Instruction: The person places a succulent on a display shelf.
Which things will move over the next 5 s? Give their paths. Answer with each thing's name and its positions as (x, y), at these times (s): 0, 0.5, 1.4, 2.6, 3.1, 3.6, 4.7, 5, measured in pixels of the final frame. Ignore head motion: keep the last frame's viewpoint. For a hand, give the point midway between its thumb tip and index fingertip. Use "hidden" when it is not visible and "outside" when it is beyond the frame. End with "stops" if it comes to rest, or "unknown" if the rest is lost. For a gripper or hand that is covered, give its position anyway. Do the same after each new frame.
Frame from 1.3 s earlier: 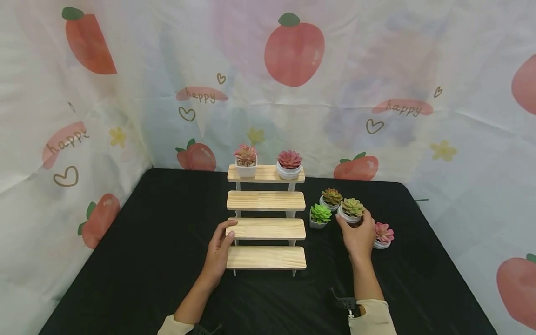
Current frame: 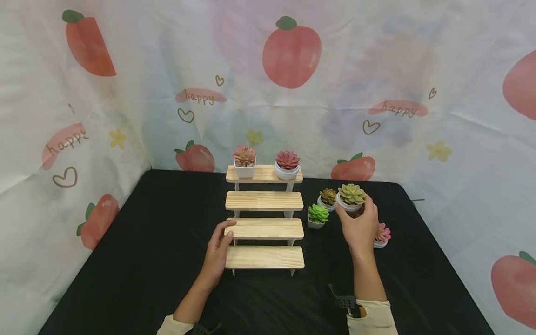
pale green succulent in round white pot: (351, 197) (342, 193) (326, 189) (304, 191) (298, 191) (294, 191) (279, 193) (275, 193)
right hand: (356, 197) (348, 194) (331, 188) (310, 190) (304, 190) (299, 191) (285, 193) (280, 193)

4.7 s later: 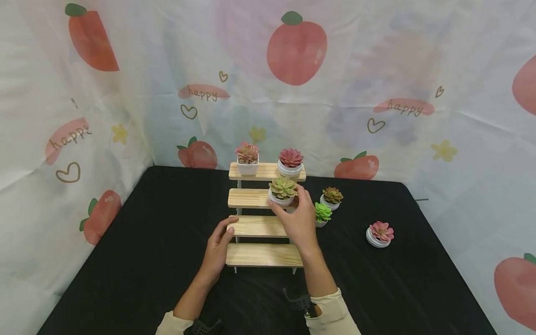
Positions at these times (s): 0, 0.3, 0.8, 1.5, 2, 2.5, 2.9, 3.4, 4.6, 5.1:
pale green succulent in round white pot: (282, 192) (278, 191) (266, 193) (255, 192) (251, 191) (249, 191) stops
right hand: (288, 191) (283, 192) (272, 193) (261, 193) (258, 192) (256, 192) (255, 192) (255, 191) (263, 197) (288, 202)

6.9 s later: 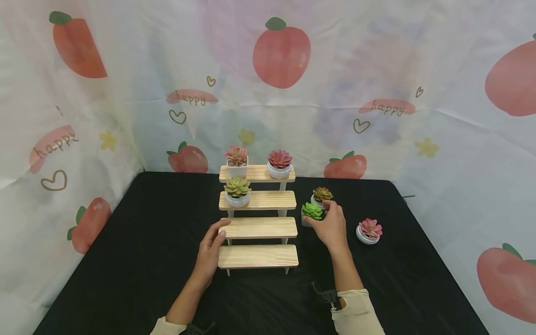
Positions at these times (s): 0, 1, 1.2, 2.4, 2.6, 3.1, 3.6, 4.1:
bright green succulent in square white pot: (312, 214) (311, 213) (311, 213) (312, 209) (312, 208) (315, 204) (315, 199) (316, 197)

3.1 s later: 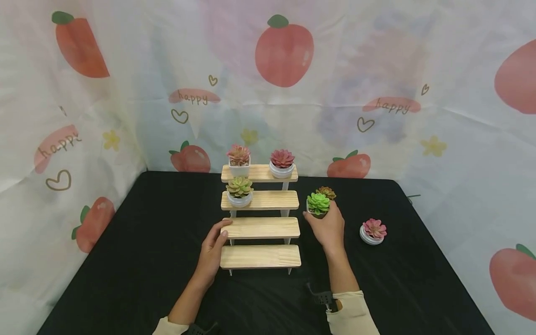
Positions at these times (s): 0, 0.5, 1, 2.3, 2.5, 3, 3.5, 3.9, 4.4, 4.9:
bright green succulent in square white pot: (317, 205) (319, 200) (319, 197) (313, 191) (310, 190) (301, 190) (293, 191) (290, 189) stops
right hand: (324, 205) (324, 201) (325, 198) (318, 192) (314, 192) (306, 191) (298, 192) (295, 192) (292, 192) (290, 192)

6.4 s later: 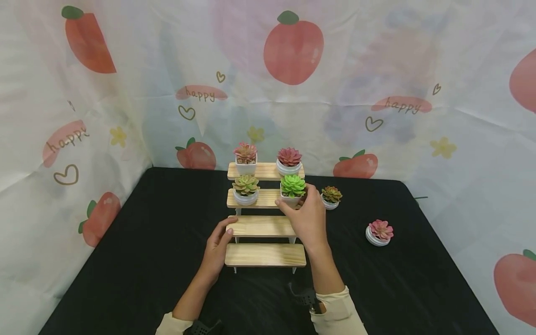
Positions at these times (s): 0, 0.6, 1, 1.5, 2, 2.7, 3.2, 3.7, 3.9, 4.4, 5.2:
pink succulent in round white pot: (379, 233) (379, 233) (379, 233) (379, 233) (379, 233) (379, 233) (380, 232) (381, 234) (380, 234) (372, 230) (361, 219)
right hand: (298, 192) (307, 209) (323, 221) (364, 234) (389, 252) (387, 236) (386, 235) (387, 235) (385, 236) (378, 230) (367, 220)

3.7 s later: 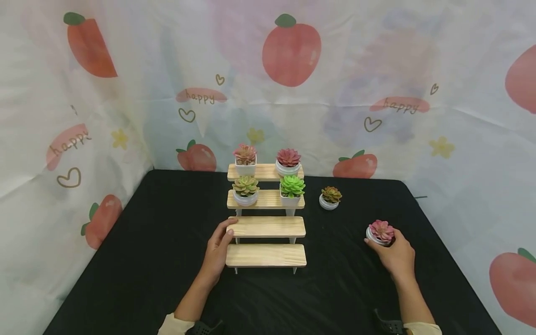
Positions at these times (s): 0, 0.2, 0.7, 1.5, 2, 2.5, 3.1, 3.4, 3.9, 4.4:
pink succulent in round white pot: (380, 233) (379, 233) (371, 229) (360, 218) (341, 217) (325, 217) (305, 219) (299, 220) (292, 219) (286, 220)
right hand: (387, 235) (385, 235) (377, 230) (366, 219) (348, 218) (331, 218) (312, 221) (306, 221) (298, 220) (292, 221)

